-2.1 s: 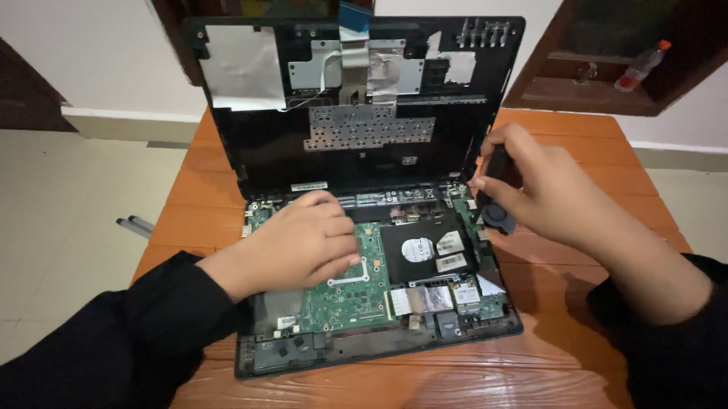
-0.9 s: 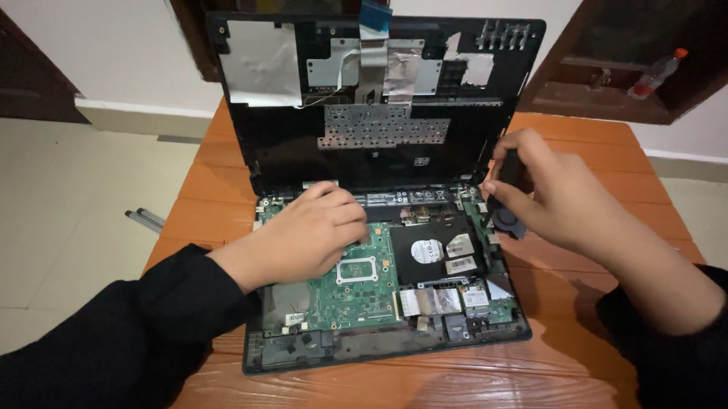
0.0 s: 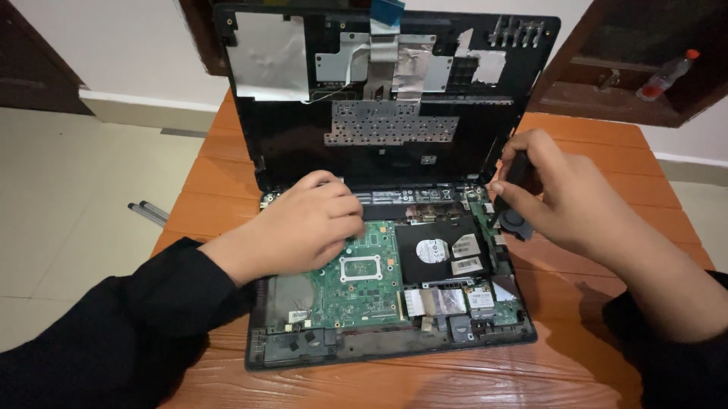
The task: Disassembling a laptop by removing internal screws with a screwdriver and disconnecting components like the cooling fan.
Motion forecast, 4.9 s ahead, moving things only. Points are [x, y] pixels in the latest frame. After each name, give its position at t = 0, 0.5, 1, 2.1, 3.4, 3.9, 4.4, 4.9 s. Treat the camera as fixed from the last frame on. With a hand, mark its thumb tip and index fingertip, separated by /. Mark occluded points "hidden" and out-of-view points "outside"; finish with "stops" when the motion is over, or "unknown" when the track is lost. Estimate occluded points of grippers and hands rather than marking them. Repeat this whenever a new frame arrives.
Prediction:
black-handled screwdriver: [513, 180] [511, 179] [511, 183] [504, 188] [490, 228] [493, 245] [492, 237] [535, 235]
left hand: [345, 232]/[355, 238] [340, 229]/[354, 243] [344, 229]/[358, 236] [346, 228]/[349, 230] [421, 273]/[426, 222] [421, 271]/[421, 228] [420, 271]/[420, 228] [419, 256]/[421, 232]
right hand: [497, 188]/[508, 164] [496, 189]/[508, 166] [497, 191]/[507, 169] [497, 198]/[496, 168] [459, 237]/[460, 228] [463, 245]/[452, 239] [463, 243]/[453, 238] [507, 247]/[489, 236]

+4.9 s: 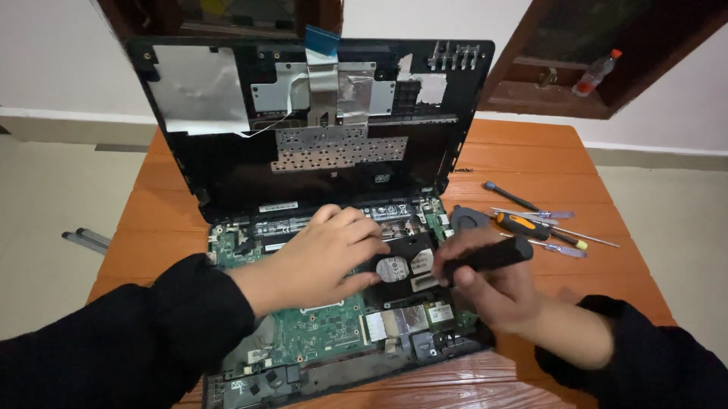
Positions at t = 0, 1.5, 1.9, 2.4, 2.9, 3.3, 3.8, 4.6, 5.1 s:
black-handled screwdriver: [483, 258] [484, 344] [486, 324] [535, 345] [497, 323] [497, 308] [496, 300] [504, 349] [500, 343]
silver-white flat ribbon cable: [397, 323] [406, 318] [414, 316] [425, 313] stops
left hand: [378, 279]/[379, 254] [400, 306]/[409, 297] [398, 342]/[431, 300] [394, 347]/[414, 331] [394, 346]/[413, 329] [397, 357]/[411, 340] [401, 373]/[432, 327] [397, 364]/[421, 317] [397, 362]/[432, 323]
right hand: [459, 272]/[442, 259] [458, 348]/[444, 336] [463, 327]/[450, 315] [509, 353]/[494, 336] [472, 329]/[462, 318] [471, 318]/[463, 307] [470, 314]/[463, 300] [470, 350]/[468, 333] [468, 342]/[466, 328]

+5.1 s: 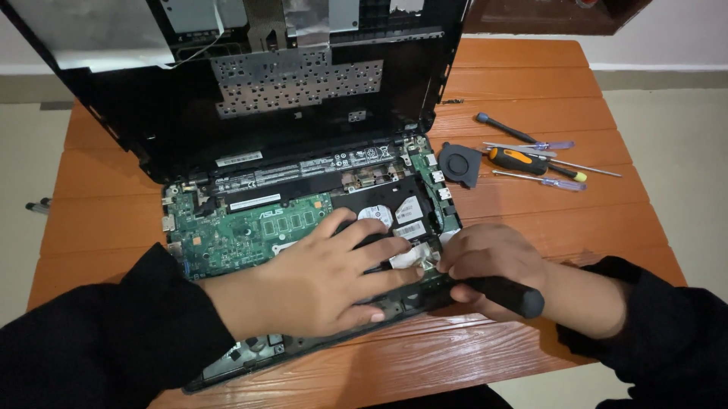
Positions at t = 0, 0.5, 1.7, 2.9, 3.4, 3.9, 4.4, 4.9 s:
black-handled screwdriver: [491, 290] [493, 290] [510, 274] [483, 239] [489, 226] [469, 227] [468, 225] [426, 160]
silver-white flat ribbon cable: [411, 259] [412, 263] [393, 269] stops
left hand: [383, 314]/[418, 272] [384, 314]/[400, 257] [350, 271]/[367, 240] [354, 286]/[377, 250] [364, 275]/[383, 251] [363, 278]/[382, 251] [357, 281]/[380, 254] [354, 282]/[379, 252]
right hand: [456, 291]/[454, 276] [456, 292]/[454, 275] [488, 278]/[482, 260] [453, 244]/[451, 232] [459, 238]/[456, 222] [437, 236]/[438, 223] [439, 234]/[439, 222] [395, 186]/[398, 180]

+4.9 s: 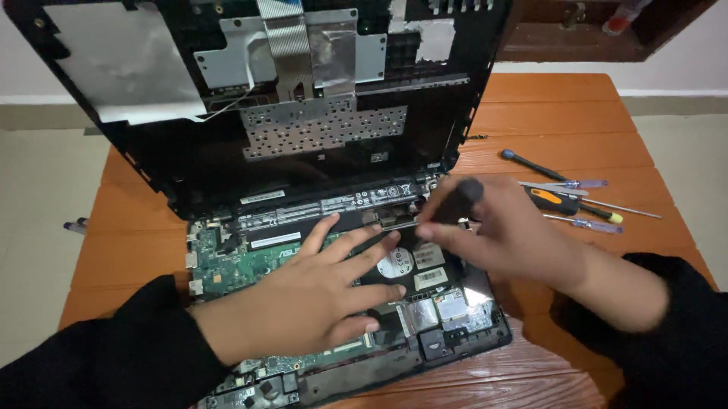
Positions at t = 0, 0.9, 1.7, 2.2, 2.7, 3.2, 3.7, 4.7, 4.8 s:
black-handled screwdriver: [452, 207] [471, 209] [476, 187] [469, 185] [477, 154] [470, 146] [462, 124] [465, 146] [463, 146]
right hand: [419, 233]/[422, 226] [441, 235]/[447, 222] [448, 224]/[458, 193] [440, 212]/[445, 187] [462, 170]/[487, 129] [487, 143]/[471, 108] [447, 125]/[461, 105] [454, 148]/[491, 137] [438, 154]/[506, 134]

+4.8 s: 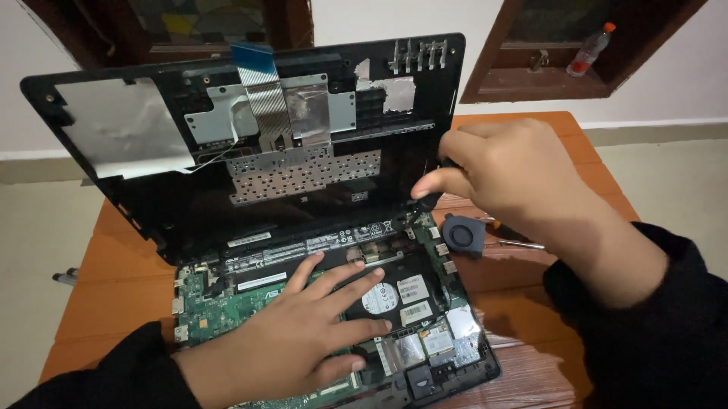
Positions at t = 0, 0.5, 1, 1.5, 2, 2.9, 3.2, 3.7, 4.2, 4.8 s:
black-handled screwdriver: [436, 185] [456, 174] [445, 182] [445, 182] [445, 183] [446, 186] [447, 186] [436, 189] [436, 186] [437, 173]
left hand: [362, 364]/[388, 332] [362, 364]/[389, 332] [362, 364]/[389, 332] [363, 362]/[391, 330] [363, 364]/[390, 331] [363, 365]/[391, 332] [364, 363]/[391, 331] [363, 362]/[391, 330] [365, 361]/[391, 332] [370, 334]/[385, 310]
right hand: [413, 193]/[473, 173] [468, 165]/[458, 166] [458, 168]/[451, 173] [459, 169]/[454, 173] [461, 169]/[455, 174] [462, 171]/[456, 176] [462, 173]/[454, 177] [418, 200]/[449, 174] [438, 191]/[403, 163] [405, 189]/[459, 178]

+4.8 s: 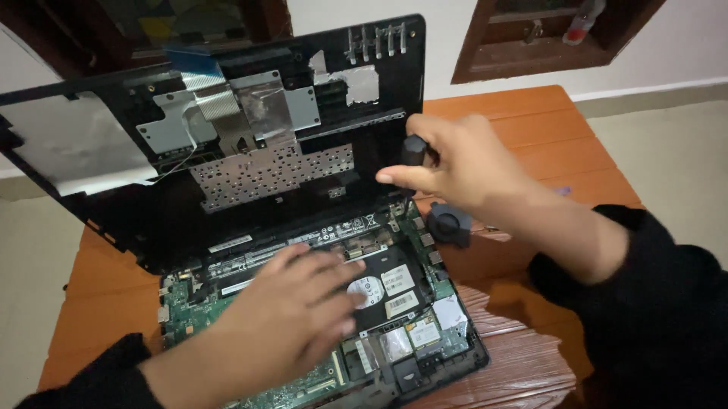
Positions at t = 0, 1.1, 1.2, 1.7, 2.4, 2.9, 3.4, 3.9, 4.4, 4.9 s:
black-handled screwdriver: [413, 161] [408, 165] [414, 173] [405, 169] [418, 167] [414, 173] [417, 152] [416, 169] [416, 169] [366, 230]
left hand: [352, 329]/[368, 304] [398, 145]/[416, 149] [413, 164]/[440, 153] [425, 149]/[387, 154] [415, 155]/[445, 140] [413, 151]/[418, 160] [432, 166]/[425, 132] [407, 151]/[434, 147] [333, 295]/[333, 267] [291, 319]/[312, 293]
right hand: [382, 180]/[435, 164] [414, 187]/[420, 168] [417, 196]/[424, 181] [407, 190]/[420, 191] [408, 188]/[418, 181] [394, 206]/[401, 184] [402, 185]/[414, 175] [407, 191]/[416, 179] [388, 195]/[426, 185] [359, 244]/[350, 229]

